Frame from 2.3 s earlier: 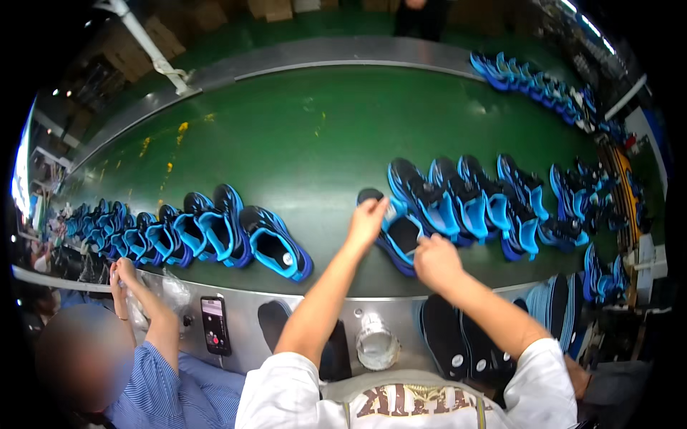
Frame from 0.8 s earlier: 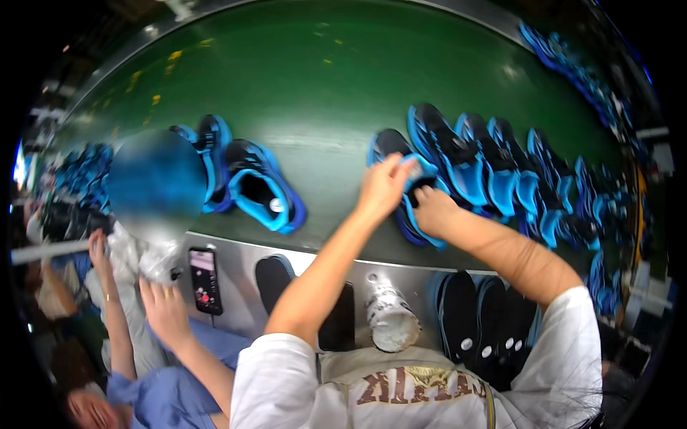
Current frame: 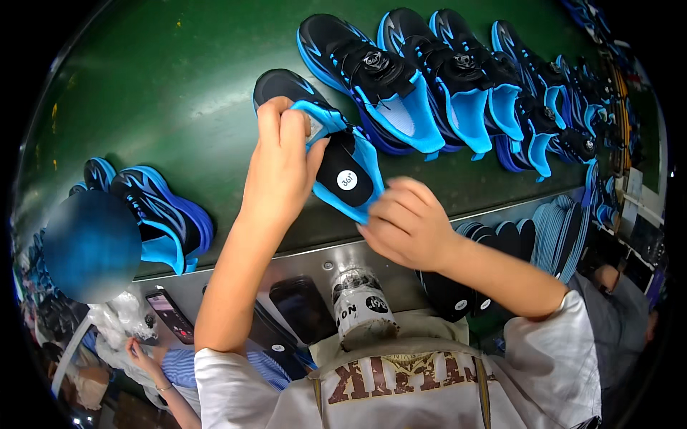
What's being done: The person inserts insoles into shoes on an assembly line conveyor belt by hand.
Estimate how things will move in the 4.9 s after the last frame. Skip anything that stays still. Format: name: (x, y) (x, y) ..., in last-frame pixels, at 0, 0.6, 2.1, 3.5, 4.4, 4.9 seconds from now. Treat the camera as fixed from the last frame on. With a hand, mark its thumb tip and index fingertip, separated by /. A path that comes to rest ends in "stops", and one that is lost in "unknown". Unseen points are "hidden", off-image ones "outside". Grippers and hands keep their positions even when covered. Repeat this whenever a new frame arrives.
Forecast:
black and blue sneaker: (317, 145) (306, 141) (296, 130) stops
black and blue sneaker: (370, 84) (370, 84) (388, 115) (388, 137) (390, 138) (403, 157)
black insole with blue underside: (341, 169) (331, 155) (305, 166) stops
black insole with blue underside: hidden hidden (573, 234) (387, 143) (411, 159) (432, 185)
left hand: (323, 145)/(304, 129) (307, 147)/(290, 131) (393, 81)/(356, 56) (380, 112)/(368, 121) (392, 143)/(380, 112) (367, 145)/(364, 135)
right hand: (365, 236)/(371, 222) (327, 220)/(312, 172) (570, 241)/(565, 236) (398, 161)/(398, 153) (425, 210)/(428, 182) (457, 239)/(463, 221)

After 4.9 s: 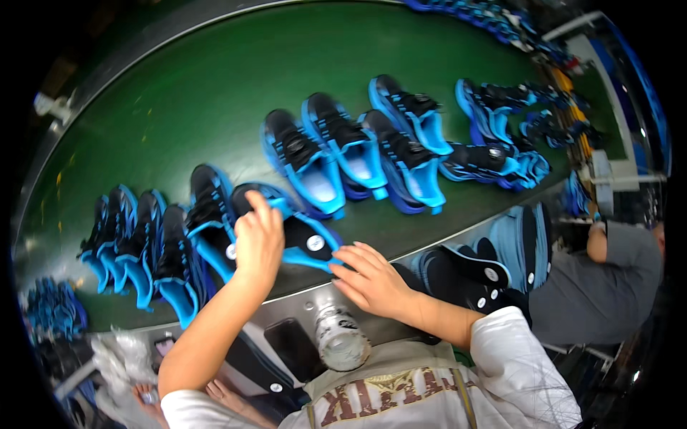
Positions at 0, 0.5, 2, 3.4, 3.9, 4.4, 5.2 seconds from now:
black and blue sneaker: (303, 163) (303, 163) (303, 163) (325, 197) (326, 196) (336, 204) (329, 198)
black insole with blue underside: hidden (496, 260) (442, 191) (348, 206) (342, 198) (344, 199) (354, 205)
left hand: (265, 224)/(262, 217) (254, 223)/(250, 228) (381, 220)/(380, 193) (325, 176)/(309, 170) (326, 179)/(313, 183) (322, 179)/(314, 159) (322, 201)/(317, 186)
right hand: (343, 283)/(339, 267) (480, 298)/(486, 275) (463, 227)/(465, 215) (353, 226)/(357, 213) (348, 218)/(347, 214) (353, 224)/(351, 218) (364, 249)/(357, 233)

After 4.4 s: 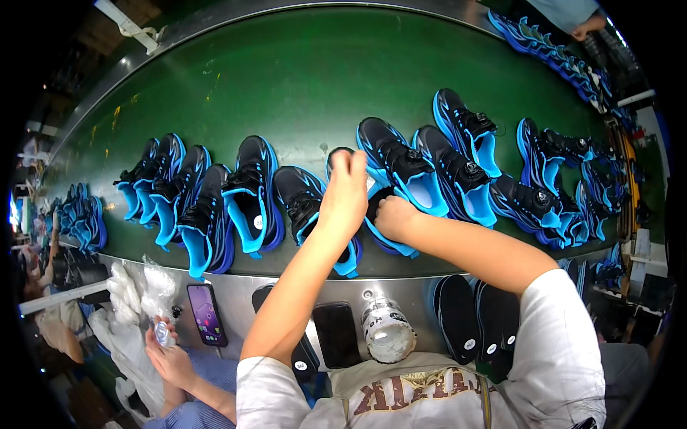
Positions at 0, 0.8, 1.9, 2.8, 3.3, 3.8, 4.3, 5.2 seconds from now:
black and blue sneaker: (401, 168) (401, 168) (486, 164) (428, 200) (427, 208) (425, 208) (425, 204) (434, 212)
black insole with blue underside: hidden hidden hidden (570, 283) (458, 229) (445, 217) (431, 214) (412, 208)
left hand: (363, 179)/(360, 157) (359, 200)/(358, 184) (499, 219)/(490, 198) (466, 247)/(462, 227) (425, 179)/(412, 189) (425, 186)/(412, 182) (425, 192)/(418, 184) (440, 219)/(440, 209)
right hand: (383, 230)/(384, 224) (385, 258)/(384, 240) (517, 194)/(541, 168) (565, 310)/(565, 303) (461, 228)/(461, 227) (455, 237)/(457, 231) (439, 230)/(435, 223) (471, 266)/(474, 256)

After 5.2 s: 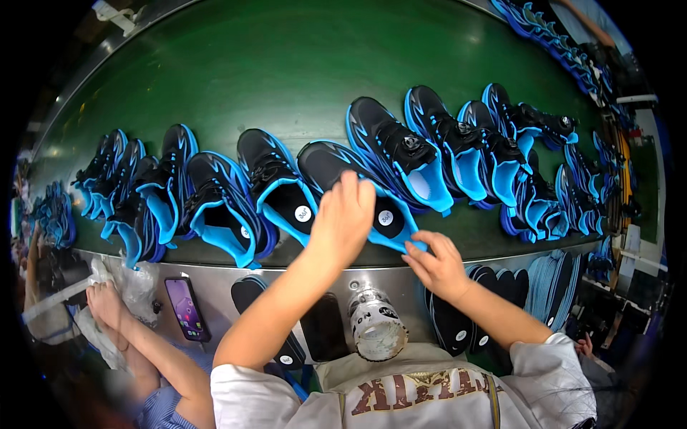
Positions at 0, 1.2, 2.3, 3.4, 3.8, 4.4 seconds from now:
black and blue sneaker: (356, 195) (335, 175) stops
black and blue sneaker: (399, 153) (402, 159) (406, 183) (399, 181) (412, 195) (371, 162)
black insole with blue underside: hidden (547, 300) (422, 198) (422, 206) (390, 182) (390, 182)
left hand: (365, 204)/(361, 192) (420, 162)/(405, 119) (418, 164)/(399, 181) (416, 188)/(411, 166) (423, 199)/(425, 189) (316, 85)/(321, 101)
right hand: (409, 259)/(411, 248) (539, 319)/(551, 309) (441, 228)/(440, 221) (426, 246)/(434, 224) (451, 264)/(450, 253) (529, 306)/(536, 295)

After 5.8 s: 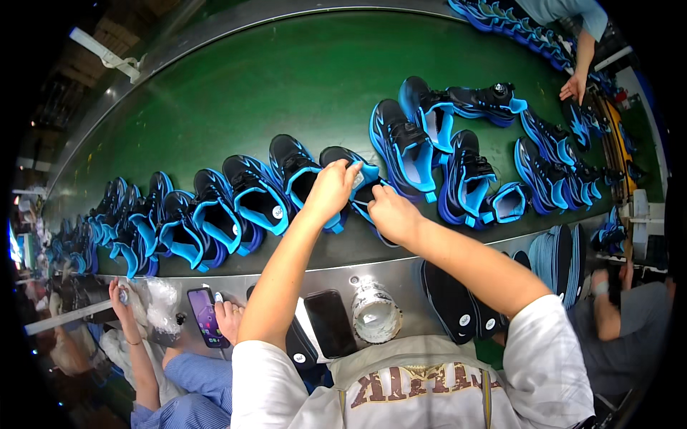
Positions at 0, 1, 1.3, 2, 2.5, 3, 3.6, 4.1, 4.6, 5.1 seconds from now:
black and blue sneaker: (403, 148) (403, 148) (403, 148) (403, 148) (403, 148) (403, 148) (403, 166) (444, 193) (428, 183) (428, 187)
black and blue sneaker: (427, 114) (427, 114) (427, 114) (427, 114) (427, 114) (427, 114) (422, 140) (451, 155) stops
black and blue sneaker: (467, 177) (467, 177) (467, 177) (467, 177) (469, 174) (500, 175) stops
black and blue sneaker: (505, 203) (505, 203) (505, 203) (505, 203) (505, 203) (506, 158) (512, 152) stops
black insole with blue underside: (367, 198) (371, 202) (374, 200) (389, 212) stops
black insole with blue underside: hidden hidden hidden hidden hidden hidden hidden hidden (546, 273) (454, 196)
left hand: (360, 165)/(345, 174) (360, 178)/(349, 185) (361, 176)/(345, 166) (347, 198)/(345, 195) (406, 289)/(399, 291) (423, 314)/(428, 293) (416, 294)/(419, 276) (442, 201)/(432, 167) (425, 167)/(416, 152) (419, 161)/(410, 166)
right hand: (374, 216)/(379, 210) (384, 224)/(384, 214) (392, 227)/(393, 221) (400, 247)/(404, 236) (450, 219)/(462, 195) (510, 225)/(510, 199) (415, 215)/(418, 196) (490, 237)/(500, 206) (529, 301)/(540, 289) (466, 221)/(467, 218)

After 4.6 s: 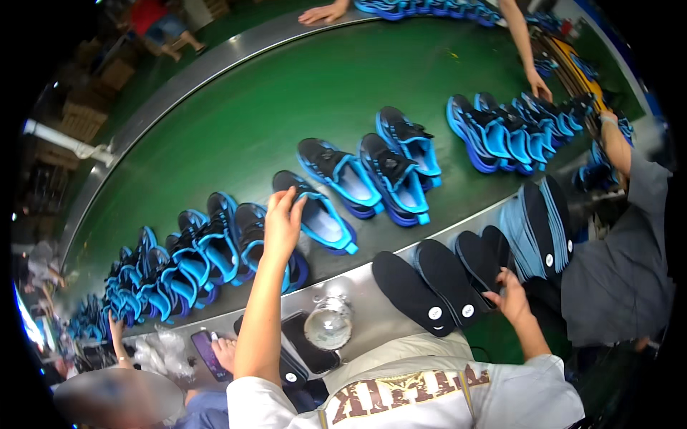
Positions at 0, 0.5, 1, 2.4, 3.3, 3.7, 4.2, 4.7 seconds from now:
black insole with blue underside: (496, 257) (326, 220) (324, 218) (331, 225) (333, 223) (341, 231) (341, 231) hidden
left hand: (301, 200)/(293, 189) (299, 196)/(300, 201) (301, 197)/(298, 200) (319, 209)/(303, 194) (320, 211)/(305, 194) (332, 223)/(325, 215) (274, 200)/(270, 197) (332, 178)/(314, 153)
right hand: (488, 292)/(499, 275) (356, 237)/(358, 233) (352, 239)/(352, 230) (348, 246)/(360, 242) (353, 251)/(349, 234) (375, 255)/(368, 245) (406, 226)/(405, 189) (519, 230)/(523, 216)

